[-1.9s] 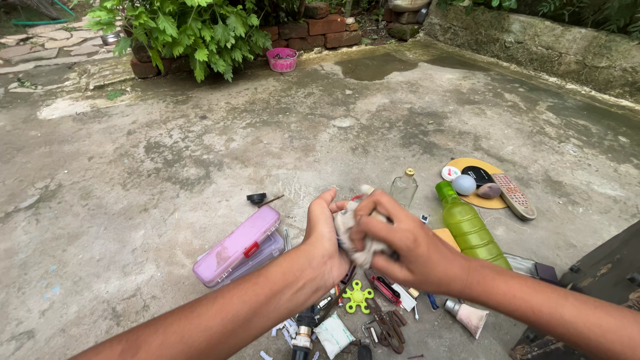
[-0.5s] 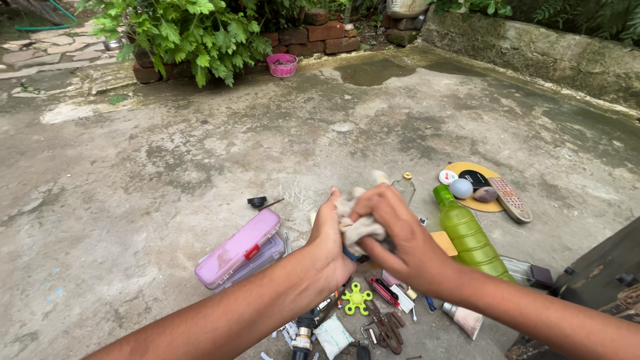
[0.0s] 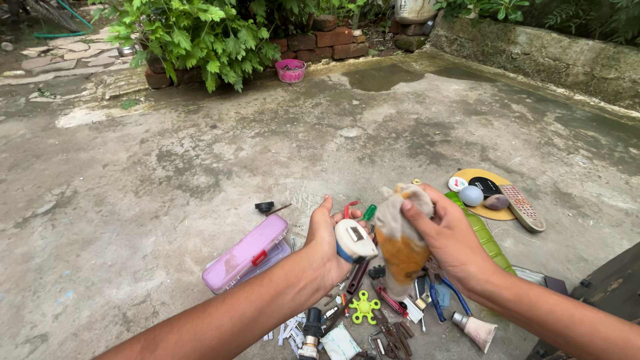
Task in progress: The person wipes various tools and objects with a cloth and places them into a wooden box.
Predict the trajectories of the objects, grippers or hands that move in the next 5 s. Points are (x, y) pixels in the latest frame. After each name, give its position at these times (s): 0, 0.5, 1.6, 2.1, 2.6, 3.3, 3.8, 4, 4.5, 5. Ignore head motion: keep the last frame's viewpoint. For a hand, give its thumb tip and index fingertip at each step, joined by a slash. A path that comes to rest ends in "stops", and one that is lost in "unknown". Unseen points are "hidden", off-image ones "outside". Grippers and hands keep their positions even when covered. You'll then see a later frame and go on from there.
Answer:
blue and white tape measure with red strap: (355, 241) (366, 226) (356, 232) (353, 245) (363, 281) (361, 303) (360, 319) (364, 315) (357, 318) (359, 308)
stained white and orange cloth: (402, 235) (395, 244) (360, 208) (353, 225) (366, 258) (358, 302) (367, 304) (369, 291) (360, 304) (358, 297)
left hand: (327, 197)/(358, 213) (351, 206)/(359, 213) (327, 192)/(364, 194) (322, 204)/(359, 206) (332, 242)/(370, 250) (327, 269)/(361, 275) (334, 271)/(369, 275) (335, 270)/(372, 276) (330, 268)/(367, 276) (328, 260)/(367, 263)
right hand: (404, 206)/(397, 206) (387, 213)/(386, 203) (358, 230)/(355, 200) (377, 235)/(348, 216) (383, 267)/(361, 246) (379, 321)/(351, 303) (385, 313)/(360, 300) (387, 306)/(358, 287) (382, 315)/(348, 298) (375, 308)/(349, 291)

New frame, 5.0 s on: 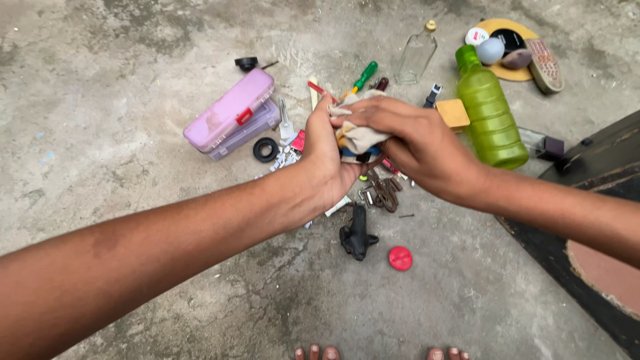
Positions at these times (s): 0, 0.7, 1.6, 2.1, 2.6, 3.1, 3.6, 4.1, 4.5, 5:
blue and white tape measure with red strap: (358, 150) (353, 171) (341, 197) (323, 202) (305, 218) (309, 212) (302, 176) (303, 187) (265, 167) (305, 202)
stained white and orange cloth: (360, 125) (356, 158) (351, 193) (320, 194) (291, 223) (296, 211) (283, 171) (287, 178) (293, 160) (297, 206)
left hand: (325, 95)/(370, 101) (318, 109)/(369, 118) (303, 124)/(360, 141) (294, 148)/(338, 160) (275, 166)/(320, 181) (277, 159)/(326, 172) (263, 122)/(313, 133) (265, 132)/(313, 147) (204, 99)/(285, 142) (251, 117)/(319, 140)
right hand: (379, 138)/(350, 116) (379, 162)/(338, 145) (383, 203)/(332, 174) (343, 206)/(306, 183) (319, 232)/(277, 214) (322, 219)/(284, 199) (298, 176)/(269, 162) (305, 178)/(274, 164) (309, 168)/(283, 144) (336, 231)/(277, 204)

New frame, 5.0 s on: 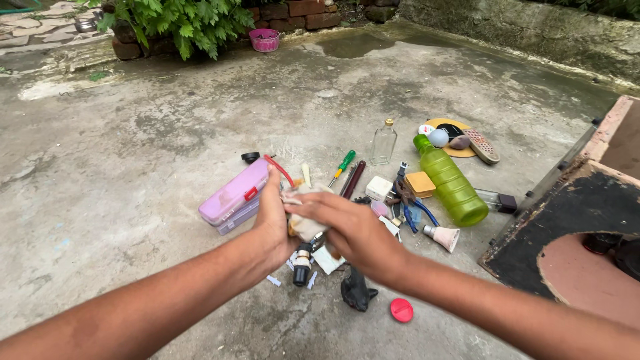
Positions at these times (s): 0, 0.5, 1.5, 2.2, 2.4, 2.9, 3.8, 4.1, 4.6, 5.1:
blue and white tape measure with red strap: (308, 232) (299, 220) hidden hidden (382, 235) (398, 242) (430, 236) (432, 238) (407, 241) (379, 235)
stained white and orange cloth: (307, 213) (311, 209) (384, 217) (387, 222) (387, 220) (403, 226) (439, 219) (439, 221) (419, 225) (388, 223)
left hand: (267, 167)/(316, 184) (275, 163)/(318, 187) (345, 191)/(378, 198) (348, 199)/(386, 203) (347, 199)/(380, 200) (364, 202)/(395, 206) (394, 192)/(428, 197) (394, 194)/(430, 198) (365, 193)/(397, 207) (344, 194)/(382, 200)
right hand: (336, 233)/(294, 210) (328, 217)/(300, 195) (397, 232)/(380, 207) (401, 244)/(386, 219) (404, 235)/(388, 210) (416, 237)/(401, 215) (451, 231)/(432, 206) (454, 235)/(429, 208) (435, 238)/(415, 214) (402, 234)/(385, 209)

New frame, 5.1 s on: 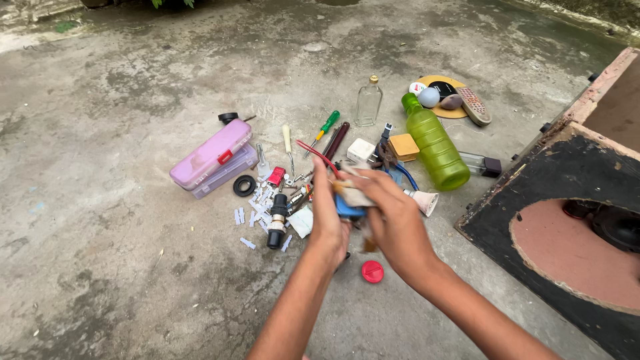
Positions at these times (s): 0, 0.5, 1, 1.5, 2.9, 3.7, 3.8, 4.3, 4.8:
blue and white tape measure with red strap: (350, 205) (341, 218) (338, 216) hidden hidden (379, 216) (369, 221) (384, 207) (410, 198)
stained white and orange cloth: (356, 193) (346, 199) (348, 202) (347, 213) (339, 210) (388, 180) (379, 194) (399, 188) (432, 189)
left hand: (312, 161)/(355, 166) (304, 183)/(341, 182) (302, 183)/(343, 181) (304, 182)/(340, 190) (330, 172)/(362, 158) (360, 182)/(380, 178) (356, 178)/(373, 173) (373, 177)/(400, 167) (400, 172)/(431, 165)
right hand: (372, 205)/(352, 178) (365, 213)/(346, 185) (359, 223)/(339, 198) (350, 234)/(333, 209) (346, 225)/(342, 206) (399, 185)/(392, 165) (390, 204)/(384, 184) (408, 194)/(404, 175) (448, 205)/(449, 180)

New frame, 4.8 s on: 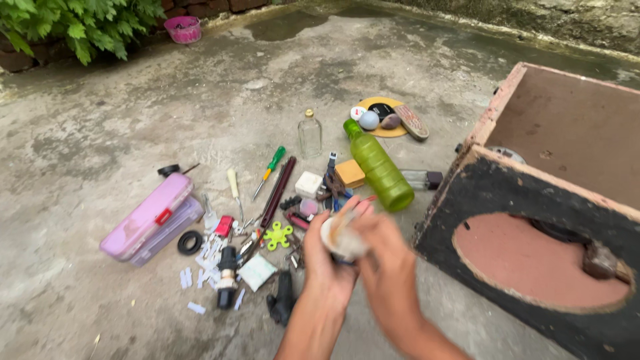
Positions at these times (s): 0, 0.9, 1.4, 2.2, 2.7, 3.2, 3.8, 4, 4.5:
blue and white tape measure with red strap: (340, 241) (279, 171) (352, 127) (542, 139) (488, 180) (468, 180) (471, 174) (473, 177) hidden
stained white and orange cloth: (349, 236) (336, 186) hidden hidden hidden hidden hidden hidden hidden
left hand: (325, 216)/(355, 204) (282, 140)/(297, 166) (351, 91)/(374, 105) (532, 126)/(533, 126) (474, 189)/(475, 178) (483, 210)/(469, 197) (489, 210)/(473, 199) (496, 209)/(478, 199) (531, 154)/(514, 153)
right hand: (368, 249)/(362, 225) (345, 177)/(340, 163) (357, 129)/(361, 128) (536, 152)/(526, 135) (483, 185)/(489, 175) (473, 184)/(477, 180) (475, 186)/(485, 170) (479, 189)/(488, 171) (512, 154)/(517, 133)

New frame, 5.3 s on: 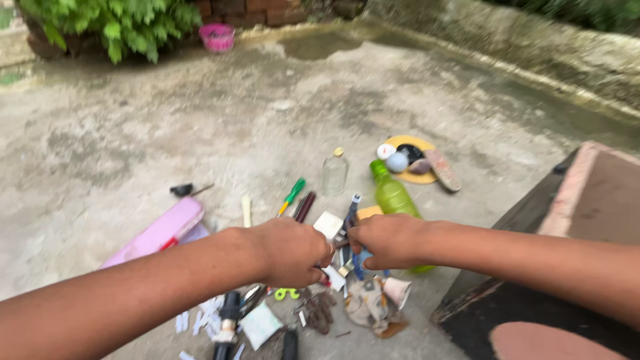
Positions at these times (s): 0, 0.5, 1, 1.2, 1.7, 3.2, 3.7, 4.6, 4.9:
stained white and orange cloth: (372, 305) (372, 305) (330, 238) (330, 226) (318, 189) (380, 240) (351, 233) (262, 133) (268, 161)
red and black folding multi-tool: hidden (321, 263) (321, 263) (321, 263) (321, 263) (334, 241) (306, 225) (274, 175) (274, 185)
left hand: (318, 281)/(320, 268) (281, 297)/(281, 283) (339, 273)/(337, 260) (321, 234)/(320, 238) (293, 194)/(288, 182) (332, 243)/(346, 222) (301, 192)/(315, 208) (257, 145)/(272, 143) (252, 151)/(269, 152)
right hand: (370, 268)/(360, 250) (373, 298)/(363, 284) (322, 200)/(320, 203) (327, 164)/(330, 175) (327, 166)/(320, 174) (386, 200)/(365, 211) (351, 218)/(349, 218) (269, 142)/(267, 136) (270, 159)/(267, 147)

